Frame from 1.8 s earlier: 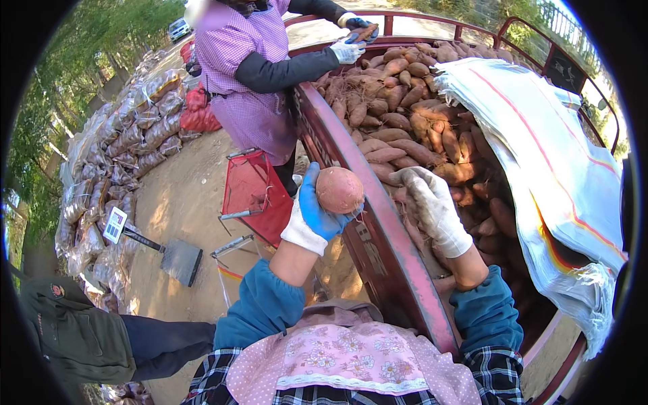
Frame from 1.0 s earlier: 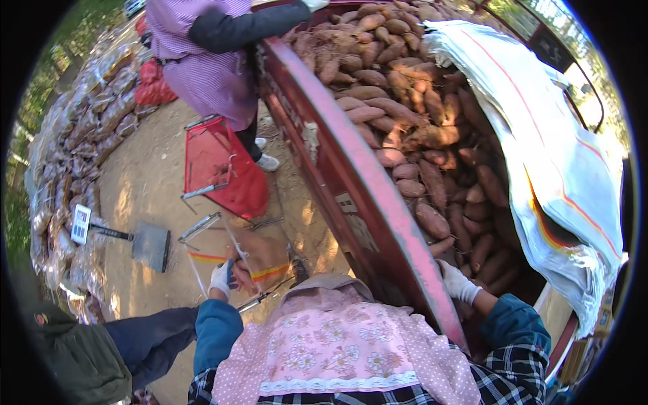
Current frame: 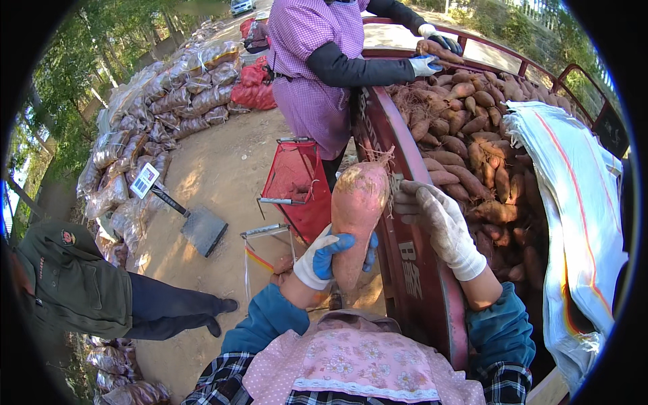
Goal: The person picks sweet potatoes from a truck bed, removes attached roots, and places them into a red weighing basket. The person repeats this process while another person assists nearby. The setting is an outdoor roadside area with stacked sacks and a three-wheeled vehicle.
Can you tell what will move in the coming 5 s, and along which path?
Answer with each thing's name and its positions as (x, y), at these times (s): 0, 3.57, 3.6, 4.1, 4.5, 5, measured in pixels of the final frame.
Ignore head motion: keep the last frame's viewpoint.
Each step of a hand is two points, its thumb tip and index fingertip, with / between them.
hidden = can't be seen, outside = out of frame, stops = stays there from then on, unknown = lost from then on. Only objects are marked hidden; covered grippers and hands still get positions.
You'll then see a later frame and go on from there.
large tapered sweet potato with pale scuffs: (356, 218) (476, 229) (473, 226) (444, 209) (399, 216) (297, 214)
left hand: (347, 240)/(369, 225) (476, 225)/(472, 223) (477, 231)/(474, 222) (447, 226)/(436, 201) (384, 193)/(415, 212) (276, 202)/(317, 198)
right hand: (420, 193)/(403, 184) (506, 181)/(488, 187) (501, 180)/(482, 186) (464, 176)/(452, 180) (402, 140)/(397, 153) (375, 212)/(376, 206)

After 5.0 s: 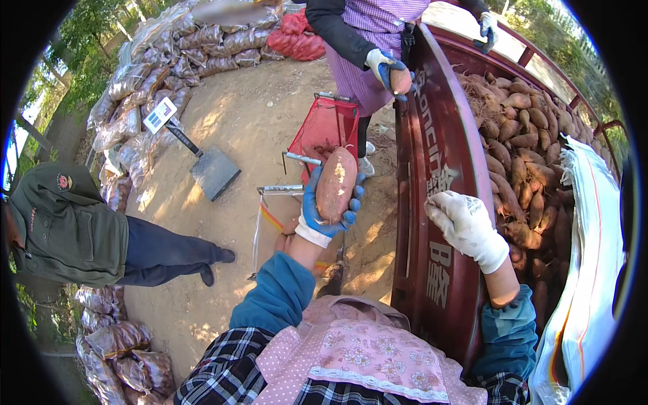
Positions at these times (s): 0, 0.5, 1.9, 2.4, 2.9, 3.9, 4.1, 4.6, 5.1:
large tapered sweet potato with pale scuffs: (336, 185) (298, 242) hidden hidden hidden hidden hidden hidden hidden
large pointed oval sweet potato: hidden hidden hidden (503, 273) (503, 273) (503, 273) (500, 265) (535, 276) (531, 255)
left hand: (315, 166)/(363, 173) (294, 226)/(296, 234) (296, 260)/(296, 259) (306, 231)/(306, 223) (500, 254)/(514, 227) (494, 274)/(510, 262) (494, 276)/(509, 264) (499, 274)/(512, 262) (529, 218)/(528, 207)
right hand: (432, 211)/(433, 204) (439, 221)/(440, 215) (439, 236)/(434, 228) (543, 281)/(537, 262) (480, 299)/(480, 296) (492, 279)/(507, 264) (484, 275)/(505, 262) (533, 284)/(521, 263) (528, 247)/(521, 235)

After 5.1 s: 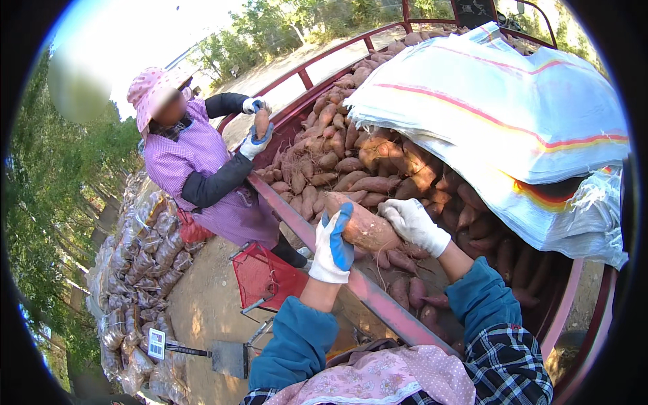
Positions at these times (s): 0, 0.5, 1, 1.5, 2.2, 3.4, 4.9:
large pointed oval sweet potato: (362, 224) (359, 232) (353, 230) (358, 232) (393, 228) (398, 218) (389, 217)
left hand: (339, 207)/(344, 197) (333, 212)/(336, 206) (324, 208)/(330, 204) (332, 209)/(333, 197) (358, 207)/(366, 225) (329, 205)/(350, 203) (338, 196)/(361, 199)
right hand: (383, 209)/(376, 208) (397, 257)/(402, 257) (387, 246)/(382, 254) (424, 263)/(425, 255) (424, 223)/(392, 239) (410, 248)/(418, 204) (405, 208)/(389, 197)

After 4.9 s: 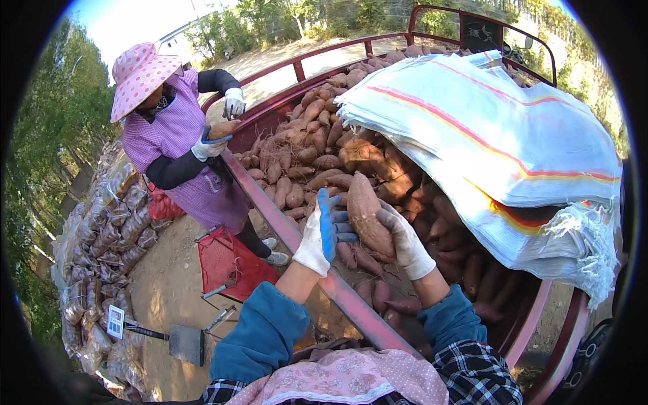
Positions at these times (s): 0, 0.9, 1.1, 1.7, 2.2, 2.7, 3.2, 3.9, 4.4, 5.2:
large pointed oval sweet potato: (369, 216) (338, 223) (335, 206) (270, 237) (225, 342) (284, 357) hidden hidden hidden hidden
left hand: (318, 189)/(339, 195) (306, 192)/(331, 186) (304, 196)/(328, 185) (242, 222)/(282, 201) (217, 335)/(225, 331) (270, 350)/(278, 351) (271, 327)/(270, 330) (274, 347)/(278, 349) (229, 290)/(229, 287) (358, 262)/(356, 239)
right hand: (384, 209)/(368, 197) (354, 218)/(348, 201) (353, 213)/(352, 191) (349, 207)/(341, 194) (337, 269)/(324, 244) (339, 260)/(345, 242) (344, 260)/(340, 240) (340, 268)/(345, 241) (342, 270)/(340, 262) (423, 238)/(413, 248)

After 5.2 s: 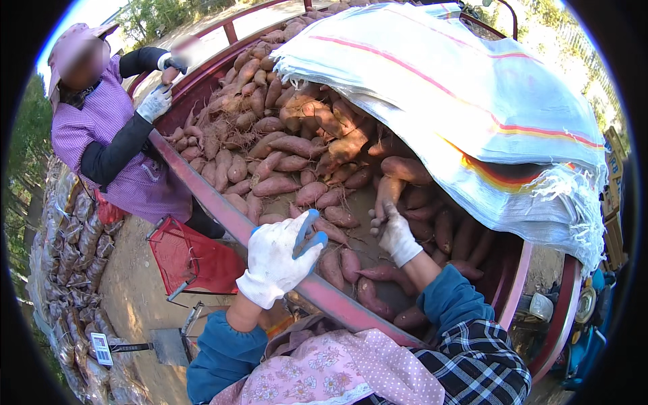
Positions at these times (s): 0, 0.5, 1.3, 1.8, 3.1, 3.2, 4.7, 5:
long speckled sweet potato: (388, 196) (323, 151) (222, 226) (243, 249) (221, 303) (225, 313) hidden hidden
left hand: (322, 242)/(316, 216) (277, 210)/(275, 185) (178, 221)/(231, 190) (222, 219)/(243, 188) (223, 297)/(217, 282) (223, 309)/(221, 300) (228, 336)/(230, 334) (233, 342)/(235, 342)
right hand: (386, 197)/(376, 209) (328, 199)/(324, 187) (279, 276)/(254, 252) (234, 249)/(204, 219) (253, 251)/(230, 226) (258, 254)/(232, 232) (340, 259)/(339, 248) (358, 256)/(357, 243)

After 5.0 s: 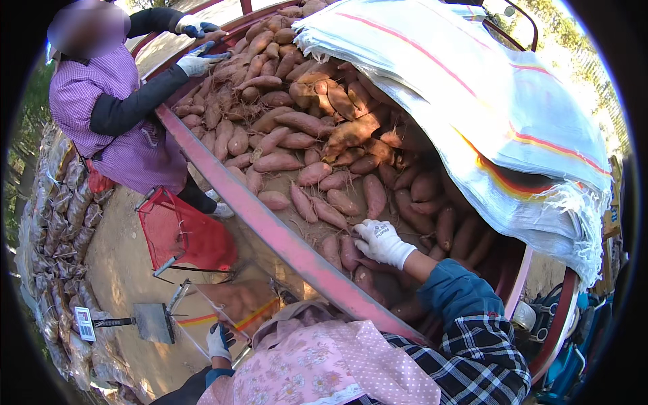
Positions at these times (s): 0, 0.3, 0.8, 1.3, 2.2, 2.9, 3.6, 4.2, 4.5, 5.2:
medium reddish tapered sweet potato: (374, 195) (374, 195) (373, 175) (338, 119) (381, 161) (393, 134) (388, 145) (384, 146) (393, 154) (402, 162)
left hand: (218, 322)/(221, 322) (229, 331)/(231, 330) (204, 304)/(204, 298) (295, 108)/(310, 112) (398, 131)/(406, 143) (374, 97)/(384, 104) (381, 105)/(397, 118) (384, 101)/(392, 126) (386, 121)/(400, 139) (387, 109)/(409, 126)
right hand: (357, 243)/(357, 230) (366, 204)/(387, 177) (392, 176)/(376, 174) (349, 124)/(341, 114) (450, 181)/(459, 172) (388, 183)/(376, 201) (413, 180)/(402, 184) (409, 195)/(414, 193) (419, 189)/(406, 179) (434, 202)/(440, 169)

